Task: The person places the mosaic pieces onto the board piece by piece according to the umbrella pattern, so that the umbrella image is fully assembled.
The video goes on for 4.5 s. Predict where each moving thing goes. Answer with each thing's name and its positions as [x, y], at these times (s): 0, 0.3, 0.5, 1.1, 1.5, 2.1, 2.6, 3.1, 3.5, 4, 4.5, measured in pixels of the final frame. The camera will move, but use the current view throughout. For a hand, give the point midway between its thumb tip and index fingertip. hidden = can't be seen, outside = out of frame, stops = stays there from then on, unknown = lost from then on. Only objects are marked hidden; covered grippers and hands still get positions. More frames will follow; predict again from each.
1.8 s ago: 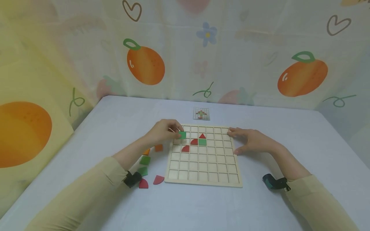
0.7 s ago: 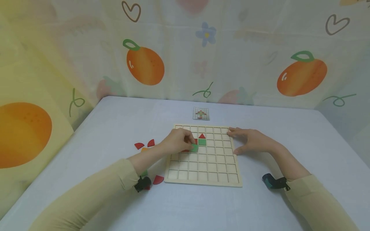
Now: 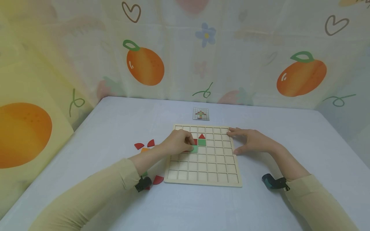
orange square tile: [145, 150] [145, 150] [145, 150] [145, 150] [145, 150] [145, 150] [145, 152] [145, 152] [146, 149] [147, 148] [155, 144]
left hand: [190, 147] [190, 147] [190, 147] [186, 138] [166, 134] [143, 145] [142, 150] [143, 150] [143, 149] [144, 147] [152, 142]

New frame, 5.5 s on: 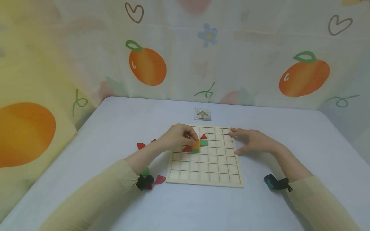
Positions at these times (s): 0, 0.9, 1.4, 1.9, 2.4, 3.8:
orange square tile: [196, 144] [204, 149] stops
left hand: [192, 143] [201, 147] [201, 147] [201, 147] [195, 135] [149, 139]

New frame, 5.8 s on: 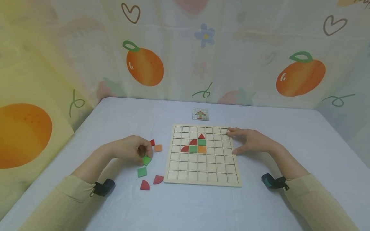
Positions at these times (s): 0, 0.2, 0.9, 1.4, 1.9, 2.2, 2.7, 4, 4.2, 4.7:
lime green square tile: [146, 160] [146, 160] [149, 158] [169, 149] [194, 144] [207, 149] [211, 149] stops
left hand: [144, 161] [143, 160] [147, 156] [165, 148] [192, 144] [203, 148] [208, 148] [210, 145] [210, 140] [180, 129]

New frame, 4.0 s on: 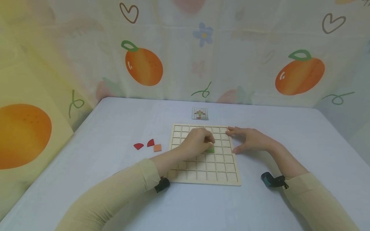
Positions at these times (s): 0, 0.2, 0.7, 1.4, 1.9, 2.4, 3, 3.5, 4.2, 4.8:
red quarter-circle tile: [151, 143] [151, 143] [151, 143] [151, 143] [151, 143] [151, 143] [156, 146] [157, 144] [165, 140] [194, 138]
left hand: [210, 144] [210, 139] [179, 128] [150, 140] [149, 142] [150, 143] [150, 142] [153, 145] [161, 138] [191, 135]

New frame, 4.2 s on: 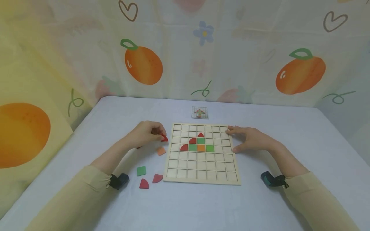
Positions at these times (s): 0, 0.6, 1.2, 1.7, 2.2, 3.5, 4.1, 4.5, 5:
red quarter-circle tile: [164, 139] [194, 137] [210, 139] [211, 142] stops
left hand: [161, 137] [191, 134] [207, 138] [207, 140] [207, 140] [146, 134] [137, 144] stops

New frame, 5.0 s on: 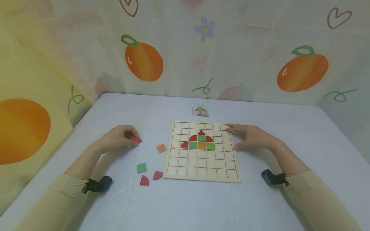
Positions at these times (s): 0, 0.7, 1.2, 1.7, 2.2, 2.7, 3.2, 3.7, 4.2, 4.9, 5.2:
red quarter-circle tile: [138, 141] [137, 138] [143, 128] [170, 133] [201, 138] [222, 142] [220, 148] stops
left hand: [137, 142] [136, 138] [142, 129] [168, 132] [198, 138] [218, 140] [216, 145] [215, 145] [216, 145] [180, 135] [164, 138]

